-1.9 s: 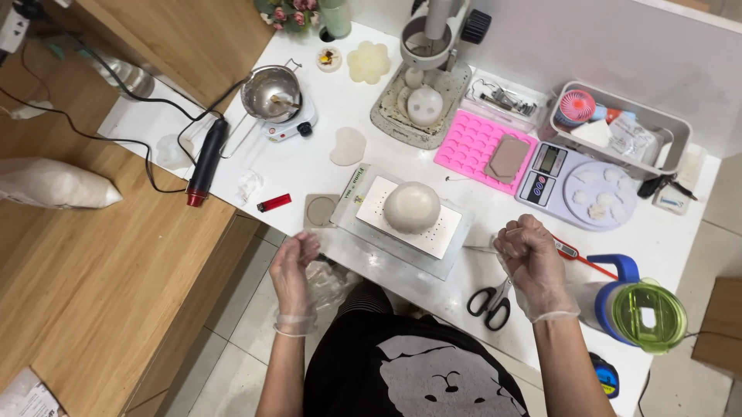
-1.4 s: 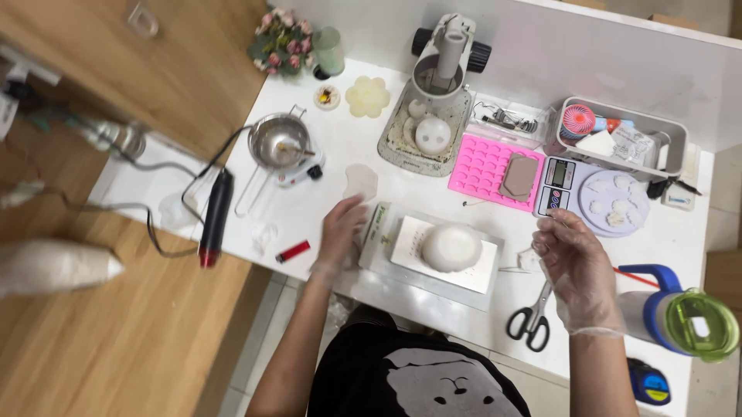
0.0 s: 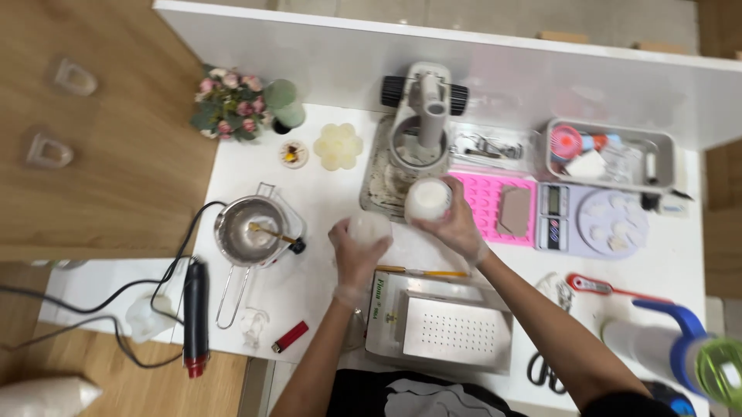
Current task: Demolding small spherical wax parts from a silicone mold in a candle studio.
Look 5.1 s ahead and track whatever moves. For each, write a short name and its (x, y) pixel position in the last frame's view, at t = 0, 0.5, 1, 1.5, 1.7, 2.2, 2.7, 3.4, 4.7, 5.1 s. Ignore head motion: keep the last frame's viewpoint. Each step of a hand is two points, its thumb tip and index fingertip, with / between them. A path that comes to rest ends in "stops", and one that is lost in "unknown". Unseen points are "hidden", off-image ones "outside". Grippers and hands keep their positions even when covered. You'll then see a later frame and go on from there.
round translucent silicone mold: (369, 232) (374, 250) (439, 267) (462, 316) (467, 324) (472, 330) (470, 334) (462, 344) (453, 357) (460, 357)
large white wax dome: (428, 200) (397, 179) (413, 192) stops
small white wax ball: hidden hidden hidden hidden hidden (478, 317) (474, 319) (461, 324) (447, 329) (455, 335)
small white wax ball: hidden hidden hidden hidden hidden hidden (445, 338) (439, 351) (429, 361) (435, 366)
left hand: (389, 240)/(350, 220) (396, 267)/(359, 230) (466, 310)/(430, 229) (470, 294)/(470, 287) (471, 300)/(475, 294) (458, 294)/(474, 298) (448, 290)/(478, 303) (441, 312)/(466, 313) (424, 326)/(451, 316) (435, 334)/(458, 322)
right hand: (413, 224)/(441, 176) (395, 210)/(420, 152) (474, 259)/(443, 240) (505, 311)/(471, 270) (499, 321)/(477, 268) (513, 313)/(490, 274) (511, 315)/(492, 283) (490, 303)/(477, 286) (463, 337)/(455, 304) (462, 340)/(449, 310)

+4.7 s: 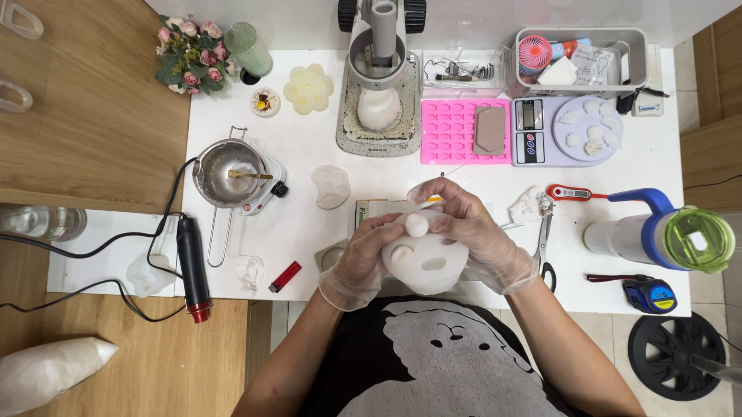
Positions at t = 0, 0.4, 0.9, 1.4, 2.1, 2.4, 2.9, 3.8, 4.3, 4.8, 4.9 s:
round translucent silicone mold: (425, 254) (432, 253) (431, 246) (427, 238) (420, 242) (419, 245) (419, 230) (425, 191) (437, 172) (445, 171) (457, 168)
small white wax ball: (416, 225) (424, 229) (418, 223) (420, 210) (424, 214) (422, 218) (419, 212) (435, 176) (421, 170) (408, 163) (397, 157)
small white wax ball: (401, 256) (407, 260) (407, 259) (403, 246) (399, 246) (400, 247) (398, 235) hidden hidden hidden hidden
left hand: (395, 227)/(423, 220) (405, 231)/(430, 224) (410, 232)/(431, 214) (408, 220)/(428, 204) (407, 219)/(426, 208) (403, 223)/(424, 215) (408, 215)/(426, 202) (415, 149)/(424, 146) (440, 186)/(413, 148) (416, 181)/(401, 147) (404, 173)/(396, 144)
right hand: (426, 223)/(420, 199) (429, 231)/(415, 205) (428, 219)/(417, 195) (428, 211)/(422, 188) (427, 219)/(411, 209) (433, 237)/(408, 212) (420, 211)/(410, 199) (436, 171)/(427, 155) (445, 164)/(446, 142) (458, 160)/(462, 139) (470, 158)/(475, 139)

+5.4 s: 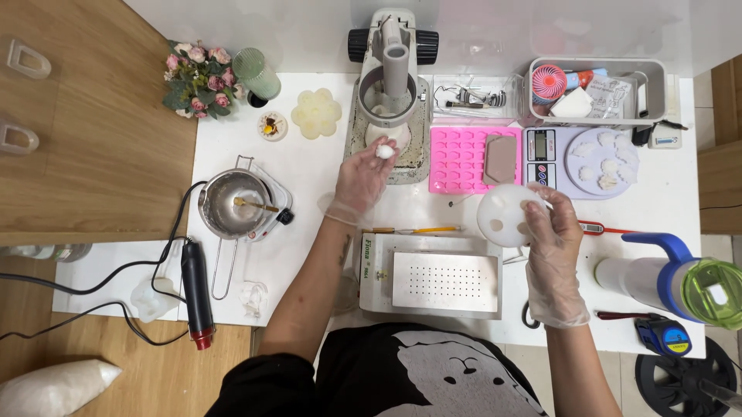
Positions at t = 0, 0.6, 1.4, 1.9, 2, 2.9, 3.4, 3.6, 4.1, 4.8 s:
round translucent silicone mold: (511, 215) (508, 216) (502, 220) (500, 217) (501, 217) (473, 221) (457, 234) (454, 238) (447, 243) (441, 263)
small white wax ball: (385, 151) (384, 137) hidden hidden hidden (400, 129) stops
left hand: (374, 150)/(386, 139) (391, 143)/(390, 126) (392, 142)/(391, 117) (395, 142)/(393, 115) (396, 142)/(392, 116) (412, 206)/(430, 206) (432, 227)/(436, 205) (440, 238)/(437, 207) (433, 248)/(427, 210) (429, 260)/(429, 224)
right hand: (530, 206)/(533, 192) (526, 207)/(528, 194) (519, 209)/(521, 194) (519, 206)/(520, 193) (518, 207)/(520, 193) (491, 209)/(488, 194) (467, 215)/(459, 205) (464, 218)/(458, 210) (460, 227)/(454, 214) (454, 250)/(445, 231)

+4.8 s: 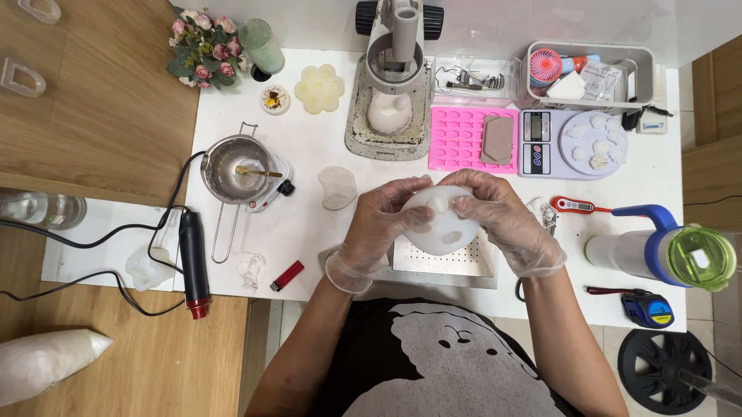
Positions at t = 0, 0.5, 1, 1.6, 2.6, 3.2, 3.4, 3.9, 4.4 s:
round translucent silicone mold: (441, 219) (440, 226) (436, 234) (434, 222) (427, 206) (428, 208) (458, 209) (487, 209) (456, 167)
small white wax ball: (438, 204) (441, 210) (436, 219) (436, 201) (400, 184) (378, 158) (384, 156) (404, 157) (408, 146)
left hand: (429, 214)/(428, 184) (428, 217)/(430, 190) (418, 214)/(430, 197) (419, 196)/(432, 183) (406, 189)/(410, 172) (380, 166)/(380, 144) (352, 148)/(387, 128) (380, 141)/(417, 119) (405, 157)/(411, 115)
right hand: (454, 203)/(444, 190) (453, 209)/(442, 197) (454, 221)/(435, 206) (444, 200)/(428, 196) (427, 177)/(415, 183) (430, 186)/(437, 180) (460, 191)/(464, 188) (509, 194)/(503, 185) (463, 150)/(459, 157)

